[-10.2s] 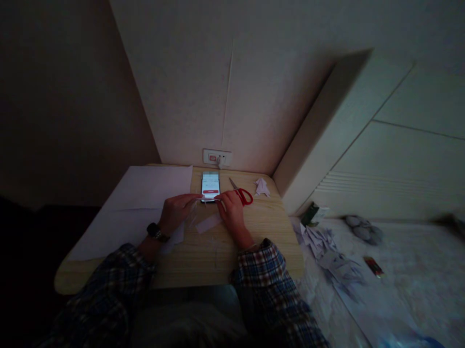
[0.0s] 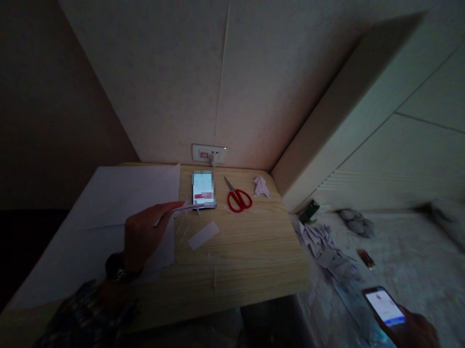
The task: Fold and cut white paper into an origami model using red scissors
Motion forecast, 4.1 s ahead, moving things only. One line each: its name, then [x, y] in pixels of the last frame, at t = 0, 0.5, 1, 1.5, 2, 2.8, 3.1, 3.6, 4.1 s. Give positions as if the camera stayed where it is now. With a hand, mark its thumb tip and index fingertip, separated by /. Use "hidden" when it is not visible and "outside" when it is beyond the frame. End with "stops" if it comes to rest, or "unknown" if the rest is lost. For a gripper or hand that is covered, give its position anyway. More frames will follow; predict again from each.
folded white paper: [181, 208] [180, 209] [183, 205] [188, 198] [188, 202] [187, 205] stops
left hand: [173, 209]/[182, 204] [176, 208]/[182, 202] [176, 206]/[179, 201] [173, 203]/[177, 200] [181, 205]/[180, 202] [177, 199]/[179, 207] [179, 201]/[178, 206] [179, 206]/[180, 207] [180, 206]/[182, 210]

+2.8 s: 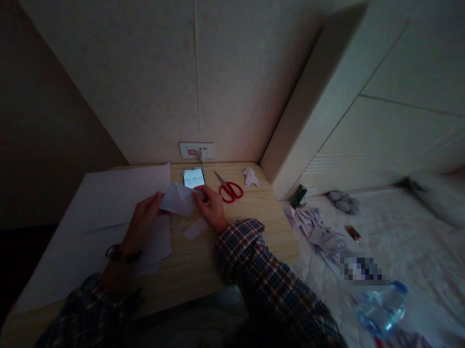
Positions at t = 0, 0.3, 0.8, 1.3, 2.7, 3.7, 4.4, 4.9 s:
left hand: [168, 193]/[171, 202] [170, 195]/[170, 201] [170, 199]/[172, 202] [171, 199]/[173, 204] [175, 200]/[177, 201] [175, 201]/[177, 202] [171, 198]/[175, 207] [175, 199]/[177, 203]
right hand: [193, 194]/[190, 193] [193, 194]/[191, 193] [195, 193]/[192, 192] [194, 193]/[192, 192] [195, 194]/[193, 188] [197, 193]/[193, 190] [195, 195]/[193, 190] [194, 193]/[196, 185]

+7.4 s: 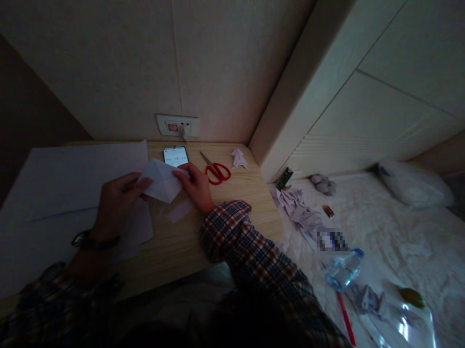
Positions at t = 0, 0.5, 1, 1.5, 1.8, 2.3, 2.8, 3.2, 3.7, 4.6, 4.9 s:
left hand: [151, 181]/[152, 182] [159, 184]/[158, 183] stops

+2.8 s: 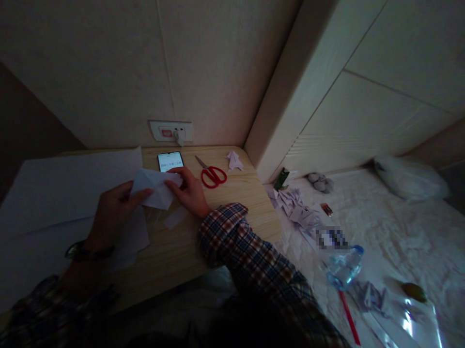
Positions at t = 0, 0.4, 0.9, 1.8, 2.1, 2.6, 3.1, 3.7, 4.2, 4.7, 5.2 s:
folded white paper: [154, 188] [155, 187] [155, 188] [155, 189] [154, 189] [154, 191] [150, 184] [150, 186] [140, 183] [139, 183] [137, 179]
left hand: [152, 192]/[150, 191] [153, 192]/[150, 191] [152, 192]/[151, 190] [153, 192]/[151, 191] [154, 192]/[150, 193] [152, 191]/[152, 191] [127, 179]/[141, 182] [141, 187]/[149, 180] [138, 185]/[140, 185] [134, 185]/[133, 188] [147, 190]/[130, 198]
right hand: [164, 182]/[167, 174] [164, 182]/[166, 174] [165, 182]/[165, 173] [164, 182]/[166, 174] [163, 183]/[165, 174] [164, 182]/[168, 184] [174, 179]/[165, 185] [176, 183]/[164, 187] [160, 186]/[157, 179] [158, 186]/[159, 184] [157, 182]/[164, 187]

